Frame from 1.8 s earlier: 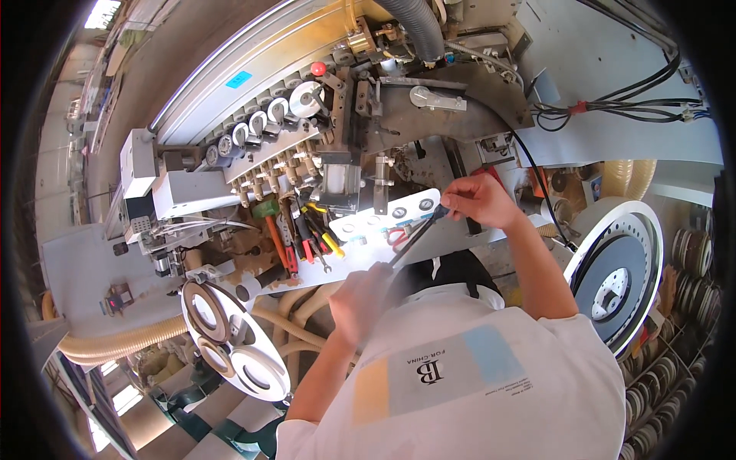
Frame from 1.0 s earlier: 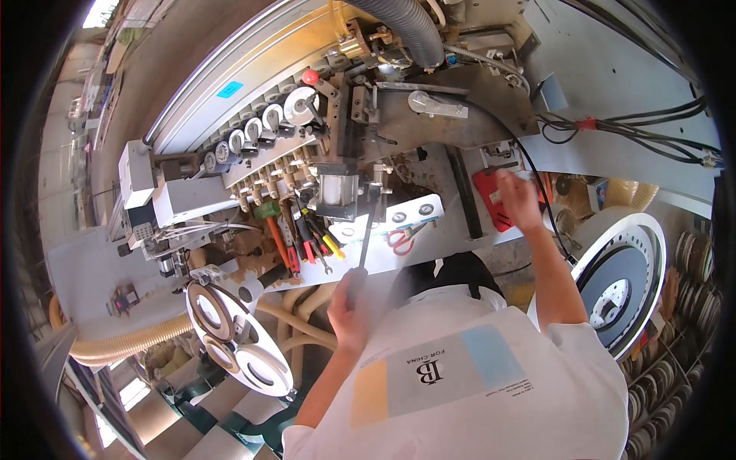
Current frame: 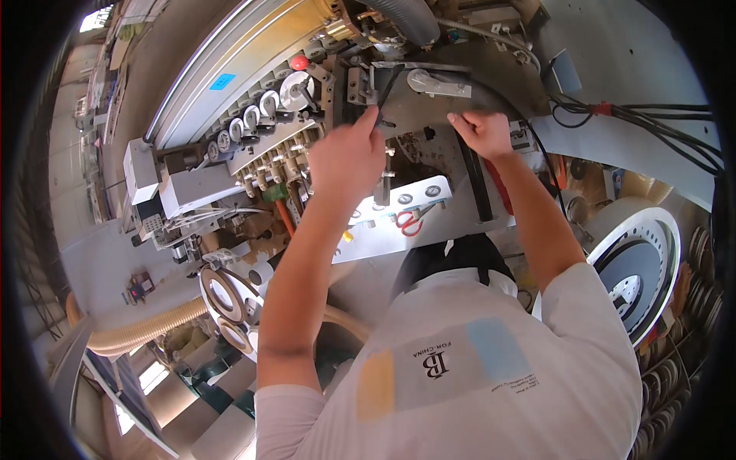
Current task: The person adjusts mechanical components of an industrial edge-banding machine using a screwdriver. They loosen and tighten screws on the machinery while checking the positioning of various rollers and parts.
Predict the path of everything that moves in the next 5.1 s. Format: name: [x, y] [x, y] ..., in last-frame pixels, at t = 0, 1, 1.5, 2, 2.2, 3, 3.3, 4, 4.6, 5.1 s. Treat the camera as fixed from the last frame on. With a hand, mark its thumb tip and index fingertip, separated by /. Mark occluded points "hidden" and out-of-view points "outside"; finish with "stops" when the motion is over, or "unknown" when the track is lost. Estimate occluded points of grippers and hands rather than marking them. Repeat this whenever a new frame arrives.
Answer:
long screwdriver with black and red handle: [381, 101] [391, 67] [393, 57] [389, 62] [383, 65] [385, 72] [395, 165] [415, 267] [419, 308] [384, 238]
left hand: [374, 135]/[372, 116] [388, 80]/[384, 75] [375, 65]/[375, 68] [382, 68]/[381, 63] [379, 71]/[374, 64] [374, 85]/[372, 75] [355, 203]/[378, 187] [373, 285]/[397, 276] [363, 310]/[396, 311] [365, 280]/[374, 256]
right hand: [452, 118]/[470, 127] [455, 113]/[468, 119] [455, 115]/[467, 123] [454, 113]/[464, 120] [454, 114]/[464, 121] [454, 112]/[464, 118] [461, 103]/[447, 108] [466, 221]/[475, 217] [476, 293]/[502, 279] [469, 216]/[488, 212]

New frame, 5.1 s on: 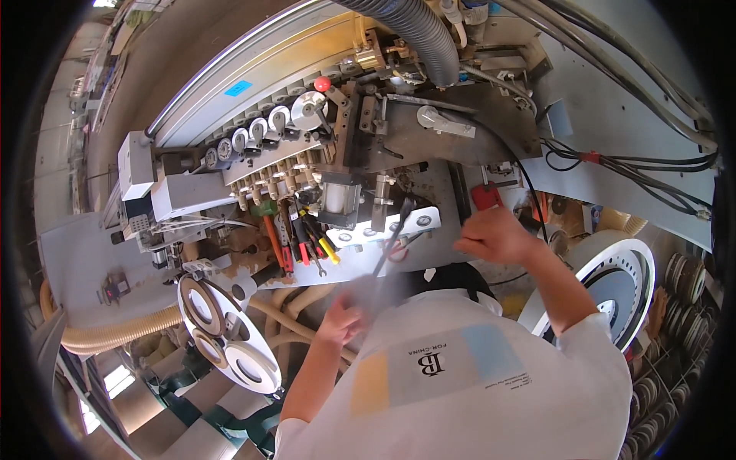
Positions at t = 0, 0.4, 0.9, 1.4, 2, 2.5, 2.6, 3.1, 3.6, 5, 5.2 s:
long screwdriver with black and red handle: [381, 263] [376, 134] [376, 96] [371, 97] [372, 97] [382, 98] [384, 95] [370, 96] [372, 96] [378, 96] [386, 97]
left hand: [362, 303]/[369, 281] [360, 168]/[353, 143] [368, 105]/[364, 96] [365, 104]/[362, 96] [371, 106]/[366, 97] [382, 103]/[378, 95] [380, 102]/[376, 97] [366, 103]/[363, 94] [371, 103]/[367, 93] [372, 104]/[372, 94] [380, 105]/[378, 95]
right hand: [464, 246]/[481, 242] [441, 154]/[464, 162] [439, 154]/[459, 163] stops

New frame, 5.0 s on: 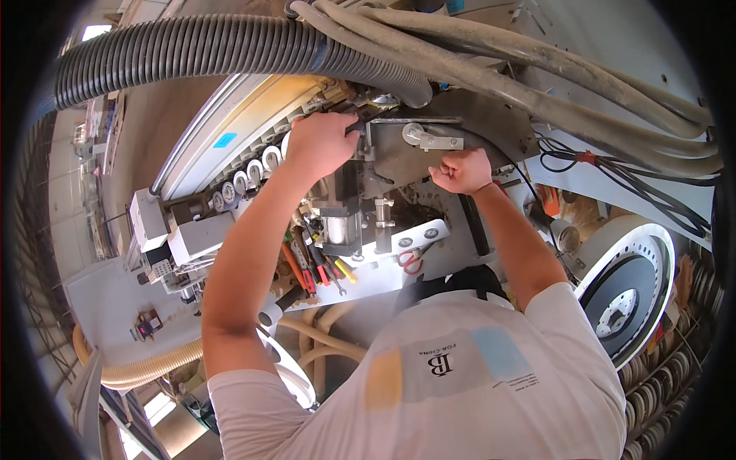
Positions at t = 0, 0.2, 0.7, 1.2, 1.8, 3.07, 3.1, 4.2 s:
long screwdriver with black and red handle: [360, 123] [368, 122] [367, 121] [376, 117] [365, 119] [371, 116] [371, 117] [360, 121]

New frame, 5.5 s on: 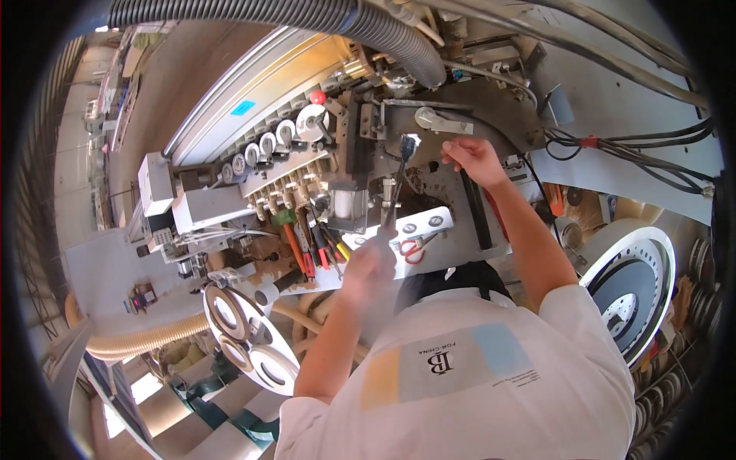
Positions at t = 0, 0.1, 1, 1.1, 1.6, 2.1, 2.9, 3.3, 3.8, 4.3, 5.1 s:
long screwdriver with black and red handle: [393, 205] [398, 224] [408, 262] [408, 262] [416, 274] [433, 271] [425, 300] [357, 274] [346, 278] [362, 277] [349, 314]
left hand: [372, 246]/[390, 235] [377, 264]/[397, 251] [388, 309]/[405, 288] [388, 308]/[406, 289] [395, 315]/[406, 295] [400, 317]/[408, 297] [396, 327]/[411, 312] [358, 311]/[374, 311] [352, 311]/[361, 293] [357, 321]/[366, 300] [376, 332]/[378, 339]
right hand: [445, 149]/[446, 156] [447, 159]/[433, 162] [427, 229]/[424, 223] [430, 224]/[428, 221] [442, 242]/[448, 237] [470, 237]/[470, 229] [468, 266]/[480, 262] [470, 247]/[482, 251] [376, 271]/[391, 261] [328, 238]/[329, 222] [435, 206]/[460, 217]

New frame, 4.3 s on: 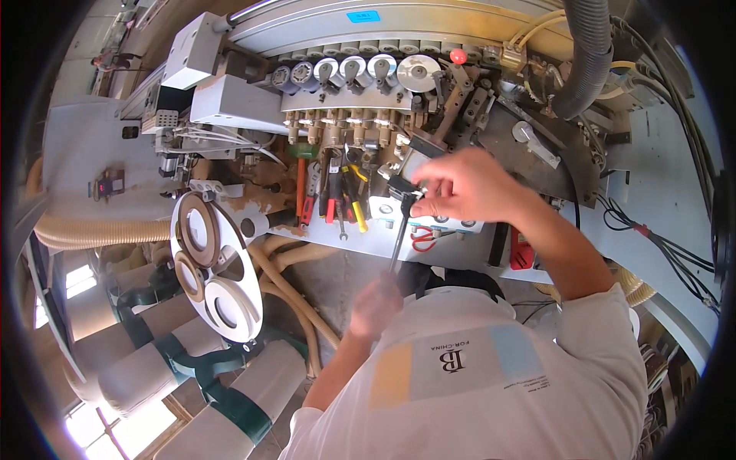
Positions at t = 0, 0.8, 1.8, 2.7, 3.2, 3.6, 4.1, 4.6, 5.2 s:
long screwdriver with black and red handle: [398, 248] [352, 279] [436, 186] [524, 97] [490, 91] [493, 89] [500, 95] [492, 85] [501, 96]
left hand: [378, 294]/[391, 274] [374, 308]/[374, 316] [420, 223]/[418, 213] [510, 107]/[500, 102] [484, 92]/[473, 88] [486, 95]/[478, 89] [482, 94]/[473, 88] [479, 93]/[467, 84] [491, 101]/[478, 95]
right hand: [423, 199]/[425, 182] [559, 222]/[560, 238] [508, 166]/[517, 177] [521, 168]/[532, 182] stops

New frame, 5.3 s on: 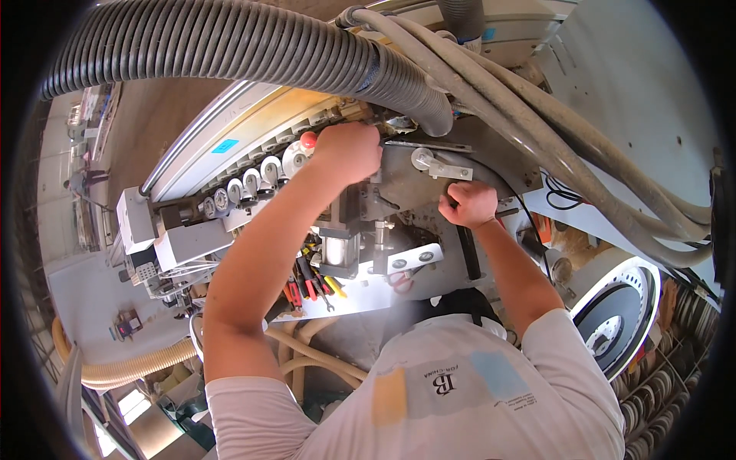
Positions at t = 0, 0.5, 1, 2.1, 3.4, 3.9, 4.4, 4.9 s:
long screwdriver with black and red handle: [384, 138] [373, 138] [374, 136] [386, 308] [303, 268] [300, 260] [296, 283] [302, 291]
left hand: [372, 148]/[361, 148] [360, 150]/[352, 151] [364, 146]/[354, 142] [368, 332]/[384, 321] [328, 264]/[317, 262] [314, 274]/[306, 275] [315, 282]/[316, 287] [309, 306]/[316, 303]
right hand: [443, 194]/[460, 200] [444, 195]/[459, 199] [444, 194]/[460, 199] [412, 275]/[413, 267] [465, 284]/[477, 283] [430, 196]/[447, 199] [425, 198]/[442, 197] [425, 196]/[439, 193]

